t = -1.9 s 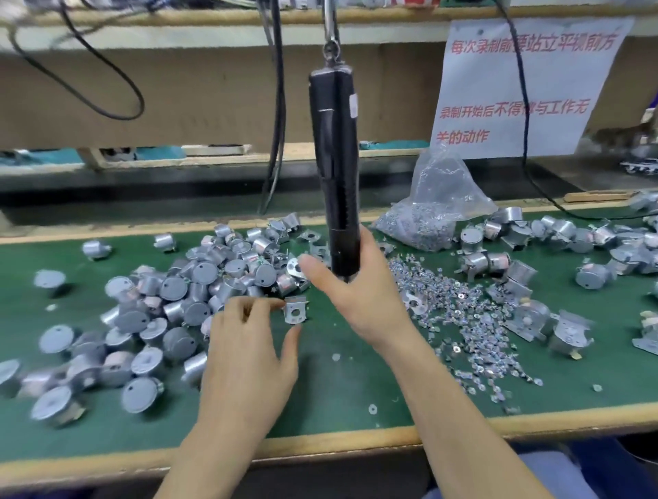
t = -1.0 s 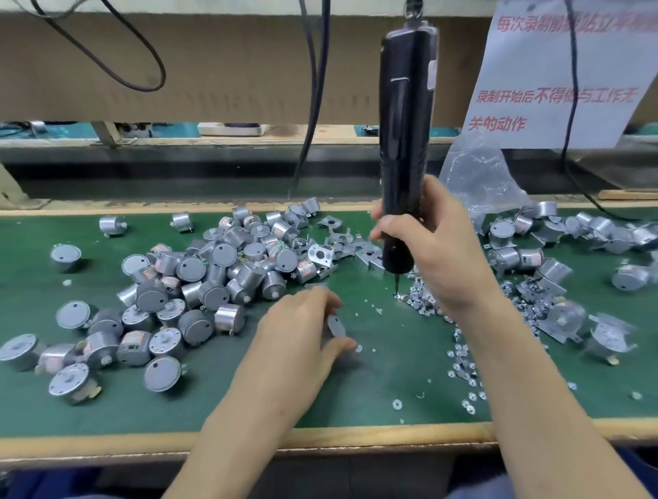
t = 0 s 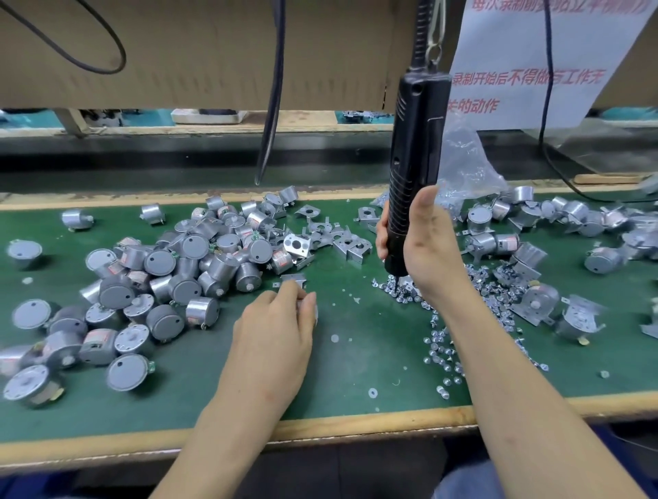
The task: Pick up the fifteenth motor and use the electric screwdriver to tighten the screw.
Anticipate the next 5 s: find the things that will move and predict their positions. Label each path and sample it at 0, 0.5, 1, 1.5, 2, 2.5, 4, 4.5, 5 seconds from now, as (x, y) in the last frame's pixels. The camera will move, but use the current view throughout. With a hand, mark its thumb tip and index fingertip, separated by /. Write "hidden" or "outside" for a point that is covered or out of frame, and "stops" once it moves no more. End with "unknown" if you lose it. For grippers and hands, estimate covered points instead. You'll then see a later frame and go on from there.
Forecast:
black electric screwdriver: (414, 170) (416, 174) (397, 183) (390, 188) (401, 186) (397, 186) (401, 187) (404, 179) (384, 170)
left hand: (313, 292)/(307, 307) (335, 327)/(314, 309) (331, 320)/(313, 307) (338, 320)/(312, 309) (340, 322)/(310, 313) (341, 321)/(310, 314) (341, 322)/(309, 315) (343, 308)/(297, 313) (282, 293)/(283, 286)
right hand: (430, 180)/(381, 225) (429, 181)/(382, 227) (412, 190)/(364, 236) (404, 193)/(358, 242) (415, 194)/(366, 240) (416, 195)/(359, 241) (415, 195)/(365, 242) (422, 193)/(364, 238) (405, 188)/(344, 240)

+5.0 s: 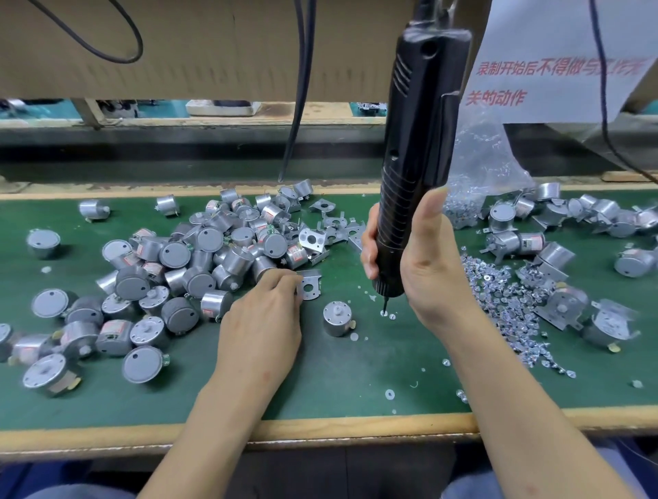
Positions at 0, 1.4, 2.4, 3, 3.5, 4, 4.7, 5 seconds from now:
black electric screwdriver: (413, 163) (390, 133) (376, 158) (369, 164) (358, 166) (408, 129) (411, 190) (416, 186)
metal mounting bracket: (308, 286) (335, 305) stops
left hand: (297, 288)/(297, 281) (344, 325)/(323, 287) (347, 327)/(338, 290) (348, 325)/(333, 300) (349, 325)/(329, 310) (348, 328)/(334, 291) stops
right hand: (438, 182)/(366, 236) (416, 152)/(341, 206) (397, 178)/(328, 225) (384, 186)/(322, 243) (373, 182)/(317, 244) (444, 167)/(347, 205) (442, 198)/(373, 242) (445, 195)/(372, 238)

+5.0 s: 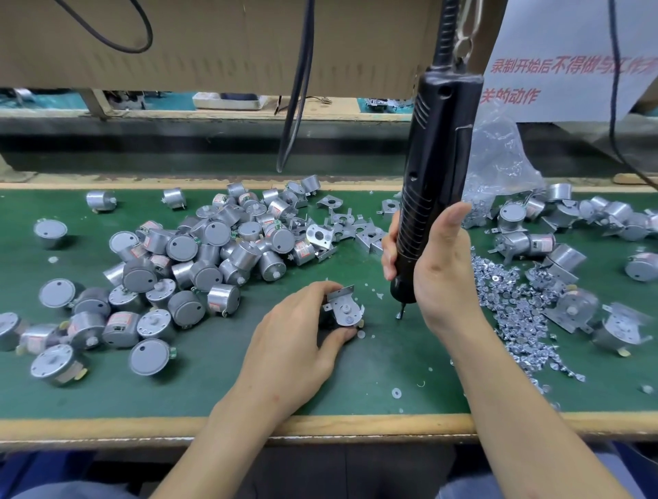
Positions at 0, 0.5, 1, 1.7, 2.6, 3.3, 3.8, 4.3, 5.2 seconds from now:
black electric screwdriver: (432, 183) (440, 176) (430, 178) (425, 184) (433, 178) (430, 177) (406, 131) (392, 138) (384, 149)
left hand: (354, 327)/(346, 288) (354, 327)/(345, 288) (353, 326)/(344, 287) (353, 327)/(344, 288) (353, 328)/(345, 288) (356, 333)/(349, 293) (358, 339)/(356, 303) stops
right hand: (463, 193)/(384, 236) (469, 188)/(388, 230) (458, 191)/(384, 233) (452, 192)/(379, 238) (462, 190)/(387, 232) (460, 188)/(381, 234) (437, 153)/(355, 208) (416, 164)/(341, 216) (408, 169)/(338, 222)

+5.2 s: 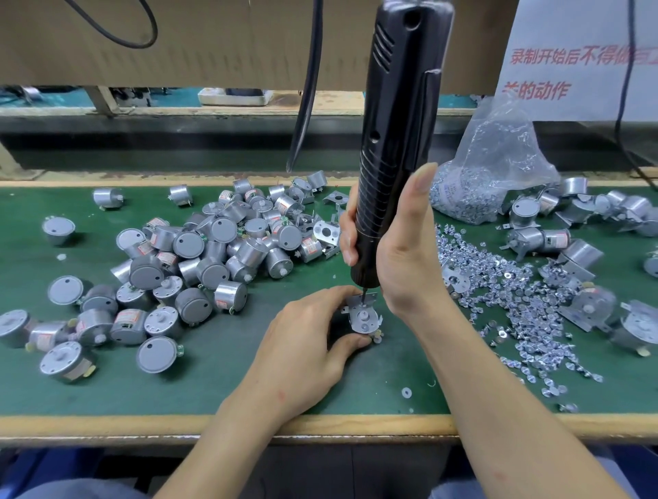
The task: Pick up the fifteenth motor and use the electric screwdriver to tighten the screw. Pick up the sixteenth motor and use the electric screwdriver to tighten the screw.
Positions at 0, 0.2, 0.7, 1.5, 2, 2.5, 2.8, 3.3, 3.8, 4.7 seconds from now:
black electric screwdriver: (394, 142) (386, 145) (389, 148) (392, 146) (336, 68) (336, 68) (336, 68) (336, 68) (380, 114) (443, 138)
small silver cylindrical motor: (362, 321) (362, 321) (363, 321) (364, 320) (366, 320) (418, 305) (613, 220) hidden hidden hidden
metal mounting bracket: (361, 313) (361, 313) (362, 312) (363, 312) (363, 311) (417, 289) (614, 211) hidden hidden hidden
small silver cylindrical motor: (230, 296) (230, 296) (230, 296) (230, 296) (230, 296) (230, 296) (230, 296) (230, 296) (218, 290) (335, 302)
left hand: (370, 335)/(366, 296) (371, 334)/(367, 301) (372, 333)/(367, 298) (372, 333)/(366, 294) (372, 339)/(370, 302) (405, 334)/(402, 266) (492, 313)/(450, 249) (396, 308)/(391, 291) (241, 319)/(235, 269) (345, 303)/(324, 289)
right hand: (422, 161)/(347, 218) (413, 160)/(345, 225) (417, 160)/(347, 227) (418, 170)/(347, 225) (374, 236)/(378, 240) (412, 290)/(402, 285) outside/(577, 225) (405, 204)/(416, 194) (333, 131)/(348, 140) (488, 99)/(411, 170)

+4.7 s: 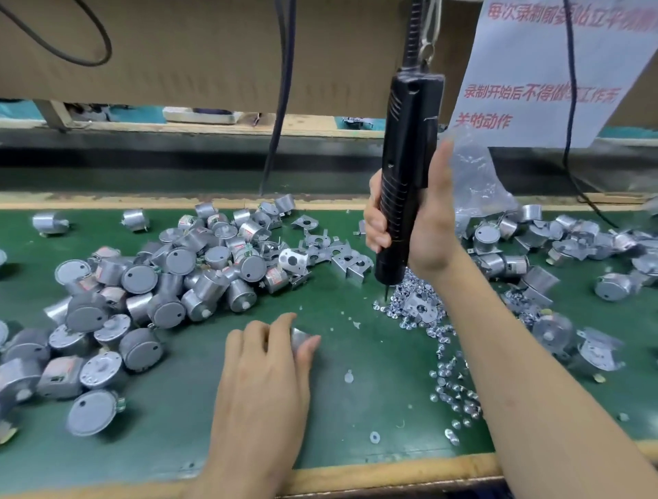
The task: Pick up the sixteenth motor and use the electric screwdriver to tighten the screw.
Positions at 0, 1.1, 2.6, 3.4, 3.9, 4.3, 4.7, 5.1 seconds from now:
black electric screwdriver: (405, 175) (404, 177) (397, 182) (387, 191) (385, 192) (387, 172) (418, 150) (422, 154)
small silver cylindrical motor: (299, 341) (309, 346) (309, 348) (309, 348) (315, 348) stops
left hand: (311, 341)/(290, 324) (329, 354)/(314, 326) (333, 362)/(313, 334) (335, 361)/(313, 338) (336, 363)/(316, 357) (341, 358)/(313, 354) (332, 317)/(304, 293) (374, 264)/(351, 255)
right hand: (444, 143)/(375, 204) (440, 149)/(370, 206) (434, 156)/(365, 213) (423, 155)/(355, 219) (424, 158)/(355, 222) (433, 154)/(347, 209) (442, 130)/(380, 181) (451, 130)/(385, 185)

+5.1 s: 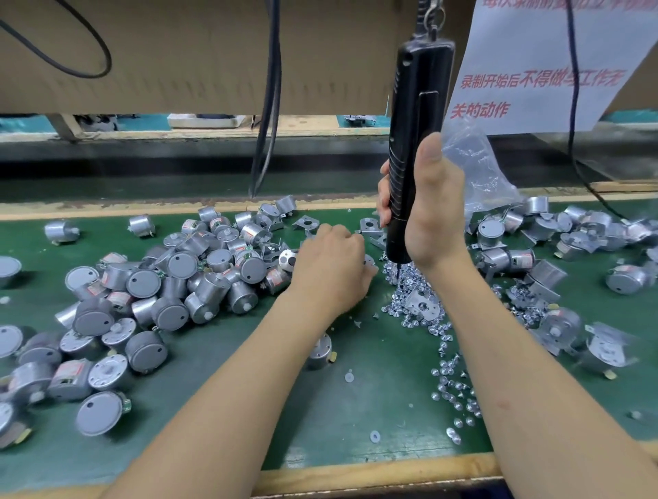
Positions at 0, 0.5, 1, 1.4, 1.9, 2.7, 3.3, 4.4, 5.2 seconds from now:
black electric screwdriver: (414, 149) (405, 155) (392, 162) (384, 165) (364, 161) (352, 151) (335, 160) (324, 172) (318, 177)
metal mounting bracket: hidden (348, 258) (326, 295) (284, 307) (288, 341) (309, 335) (312, 338) stops
left hand: (374, 262)/(351, 254) (338, 262)/(335, 254) (330, 283)/(313, 288) (277, 317)/(273, 321) (290, 356)/(289, 333) (324, 356)/(304, 319) (326, 361)/(315, 321) (326, 359)/(314, 323) (324, 366)/(313, 330)
right hand: (436, 124)/(380, 183) (422, 129)/(372, 187) (410, 134)/(359, 188) (399, 140)/(350, 195) (362, 163)/(328, 187) (370, 160)/(311, 205) (353, 168)/(290, 214) (330, 185)/(282, 229) (318, 186)/(285, 241)

